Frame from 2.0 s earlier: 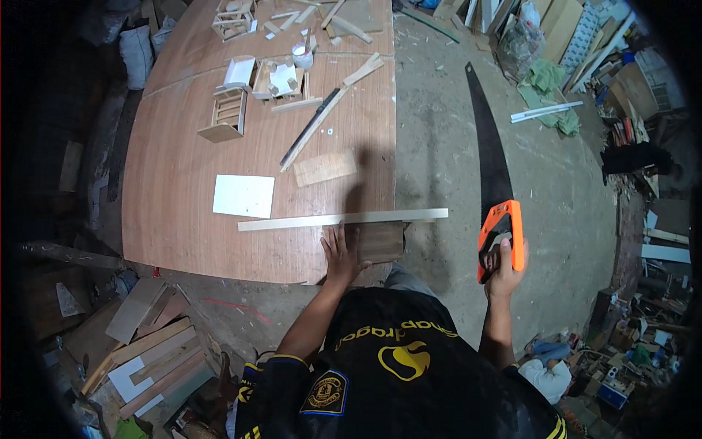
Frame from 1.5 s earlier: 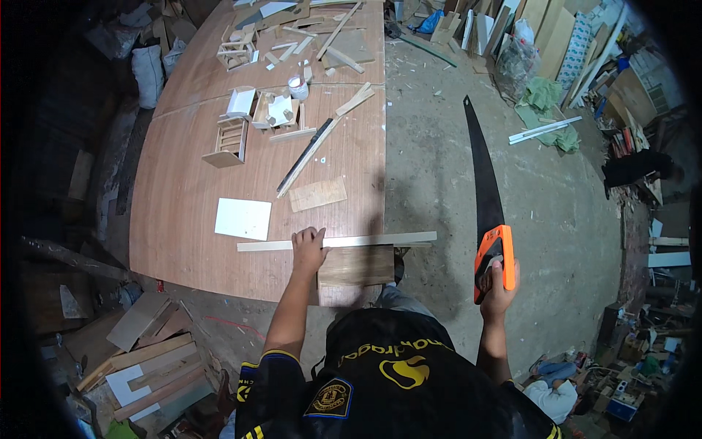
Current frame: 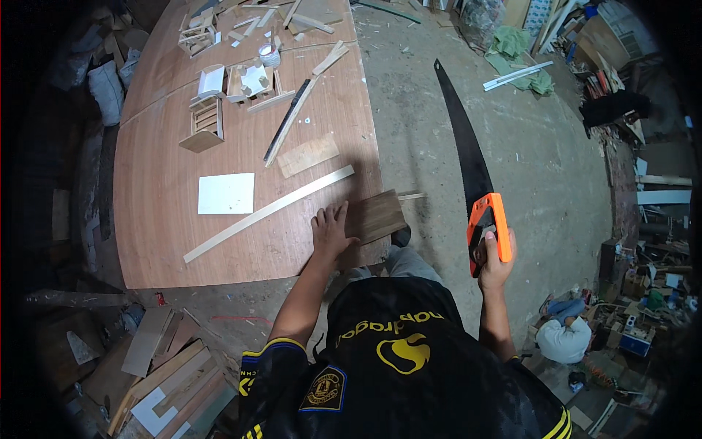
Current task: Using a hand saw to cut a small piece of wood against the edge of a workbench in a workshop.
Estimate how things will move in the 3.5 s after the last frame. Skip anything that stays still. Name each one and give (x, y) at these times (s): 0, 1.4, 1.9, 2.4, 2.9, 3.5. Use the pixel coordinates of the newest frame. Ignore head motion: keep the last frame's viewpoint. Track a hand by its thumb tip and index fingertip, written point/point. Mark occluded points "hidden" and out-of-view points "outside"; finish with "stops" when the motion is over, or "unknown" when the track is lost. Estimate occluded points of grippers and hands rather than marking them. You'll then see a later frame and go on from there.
hand saw with orange handle: (475, 173) (543, 212) (489, 193) (464, 180) (457, 177) (388, 170)
thin rectangular plywood board: (369, 219) (371, 223) (378, 216) (383, 215) (381, 216) (378, 221)
left hand: (357, 240)/(344, 205) (377, 231)/(359, 203) (383, 216)/(370, 192) (370, 217)/(358, 195) (366, 223)/(343, 195) (362, 227)/(349, 209)
right hand: (489, 231)/(494, 236) (527, 251)/(529, 252) (483, 249)/(486, 251) (464, 245)/(467, 249) (458, 247)/(462, 250) (424, 237)/(433, 236)

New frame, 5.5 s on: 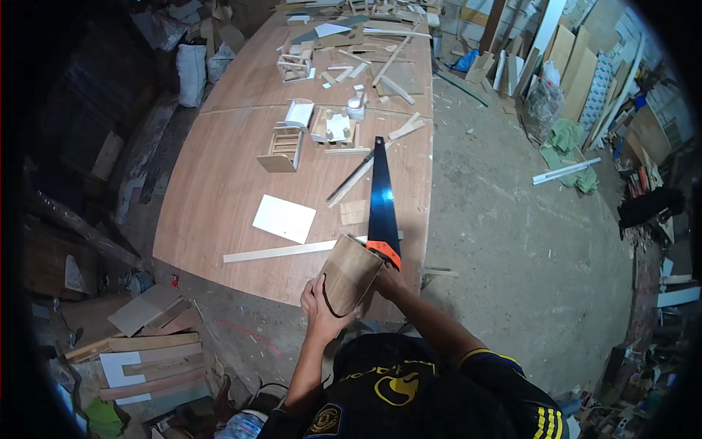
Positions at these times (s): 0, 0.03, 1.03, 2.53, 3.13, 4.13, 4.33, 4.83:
thin rectangular plywood board: (350, 273) (353, 272) (555, 268) (477, 58) (422, 55) (414, 53) (412, 53) (416, 60)
long thin wooden stick: (395, 54) (395, 54) (395, 54) (395, 54) (395, 54) (407, 71) (401, 65) (361, 57)
left hand: (354, 314)/(321, 275) (357, 312)/(325, 273) (540, 251)/(524, 233) (480, 59)/(473, 63) (422, 52)/(421, 60) (414, 50)/(414, 58) (413, 50)/(411, 58) (416, 58)/(414, 66)
right hand: (374, 276)/(372, 261) (373, 276)/(369, 261) (573, 274)/(566, 273) (477, 49)/(475, 53) (421, 65)/(414, 61) (417, 54)/(410, 40) (415, 46)/(408, 33) (415, 39)/(411, 34)

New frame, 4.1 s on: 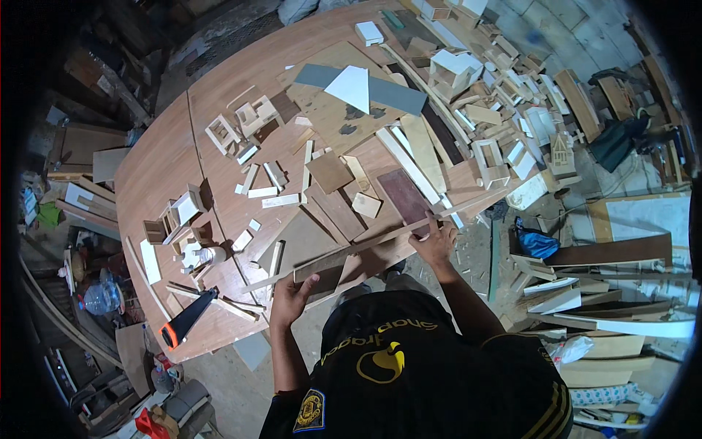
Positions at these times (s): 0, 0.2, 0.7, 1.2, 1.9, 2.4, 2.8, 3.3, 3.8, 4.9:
thin rectangular plywood board: (321, 274) (321, 272) (316, 282) (339, 315) (376, 383) (300, 432) outside outside (193, 437) (153, 415)
long thin wooden stick: (375, 240) (373, 230) (349, 180) stops
wooden sanding block with maroon sandpaper: (404, 195) (402, 201) (404, 213) (387, 256) (361, 366) (269, 418) outside outside outside (135, 420)
left hand: (316, 278)/(312, 281) (315, 276)/(311, 275) (309, 286)/(305, 286) (328, 312)/(332, 300) (369, 381)/(368, 371) (295, 436)/(295, 429) outside outside outside/(192, 435) (158, 417)/(151, 413)
right hand: (412, 236)/(432, 209) (412, 233)/(437, 201) (416, 230)/(436, 209) (440, 268)/(409, 280) (401, 374)/(407, 346) (326, 410)/(297, 400) (272, 435)/(240, 430) outside outside/(175, 432) (156, 424)/(144, 413)

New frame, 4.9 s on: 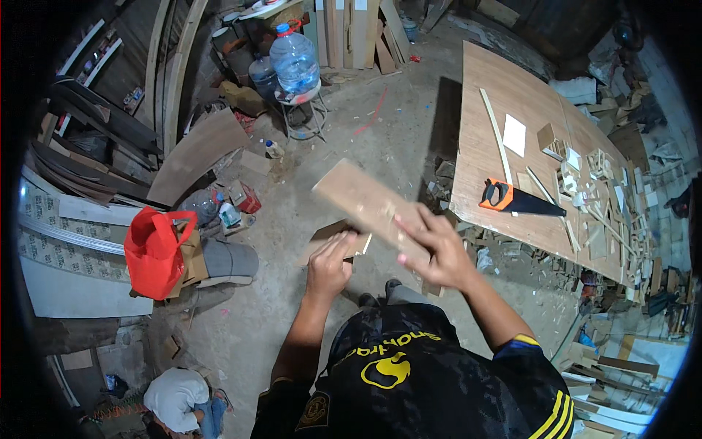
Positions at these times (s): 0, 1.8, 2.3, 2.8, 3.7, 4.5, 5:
thin rectangular plywood board: (336, 241) (386, 113) (481, 102) (478, 108) (506, 113) (543, 102) (547, 100)
wooden sanding block with maroon sandpaper: (373, 210) (436, 72) (456, 60) (541, 85) (580, 138) (570, 143) (548, 135)
left hand: (343, 256)/(349, 237) (424, 76)/(428, 78) (475, 92)/(479, 105) (511, 110)/(508, 121) (527, 109)/(523, 120) (535, 74)/(535, 80) (542, 84)/(540, 94)
right hand: (403, 266)/(398, 223) (430, 105)/(445, 88) (475, 102)/(488, 74) (516, 100)/(525, 89) (559, 139)/(575, 145) (547, 124)/(556, 148) (520, 109)/(533, 133)

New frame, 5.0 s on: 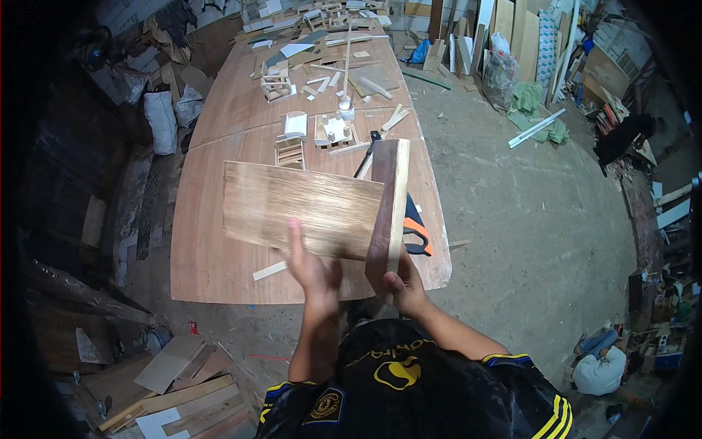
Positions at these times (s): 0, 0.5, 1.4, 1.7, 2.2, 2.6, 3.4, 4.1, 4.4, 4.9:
thin rectangular plywood board: (304, 210) (319, 225) (337, 216) (328, 201) (360, 211) (368, 231) (387, 241) (362, 249) (391, 276) (384, 260)
wooden sanding block with maroon sandpaper: (389, 214) (420, 176) (498, 124) (458, 186) (419, 174) (403, 179) (406, 180) (446, 199) (430, 206) (429, 188)
left hand: (285, 227)/(284, 218) (352, 238)/(342, 217) (358, 236)/(352, 217) (331, 212)/(336, 205) (361, 217)/(370, 210) (358, 223)/(379, 218) (381, 227)/(391, 241) (332, 233)/(341, 228) (350, 276)/(363, 249) (369, 262)/(374, 245)
right hand: (379, 273)/(384, 234) (421, 236)/(403, 206) (499, 155)/(481, 139) (436, 254)/(458, 197) (413, 248)/(427, 204) (407, 257)/(421, 215) (427, 247)/(439, 205) (460, 237)/(446, 212) (435, 248)/(438, 215) (433, 243)/(442, 201)

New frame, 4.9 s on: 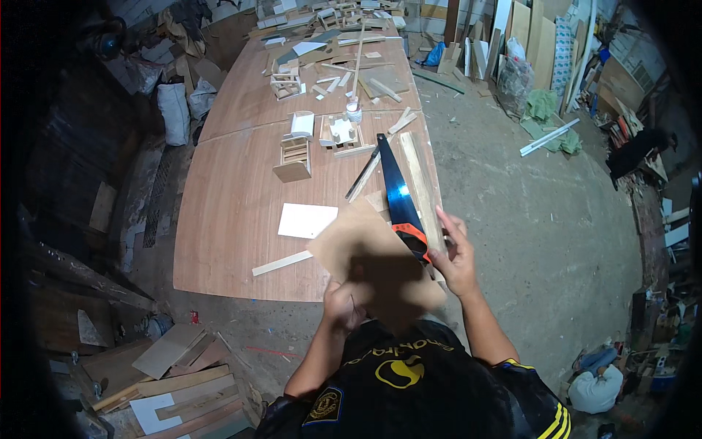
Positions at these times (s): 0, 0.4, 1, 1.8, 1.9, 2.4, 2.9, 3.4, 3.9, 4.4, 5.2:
thin rectangular plywood board: (375, 267) (367, 246) (367, 238) (328, 232) (319, 224) (255, 263) (259, 282) (291, 271) (346, 260) (347, 257) (386, 243)
wooden sanding block with maroon sandpaper: (423, 198) (419, 167) (450, 170) (363, 235) (358, 238) (352, 280) (322, 282) (304, 279) stops
left hand: (360, 267)/(367, 251) (380, 265)/(383, 252) (374, 249)/(385, 237) (318, 231)/(312, 213) (307, 230)/(303, 212) (232, 267)/(237, 258) (244, 297)/(247, 287) (270, 285)/(271, 275) (296, 253)/(294, 241) (293, 260)/(296, 247) (340, 267)/(347, 261)
right hand: (424, 253)/(435, 211) (395, 250)/(395, 205) (393, 248)/(392, 204) (389, 262)/(394, 214) (392, 268)/(395, 220) (382, 304)/(385, 277) (370, 297)/(362, 270) (345, 264)/(336, 261) (379, 266)/(379, 256) (397, 250)/(387, 245) (353, 288)/(355, 280)

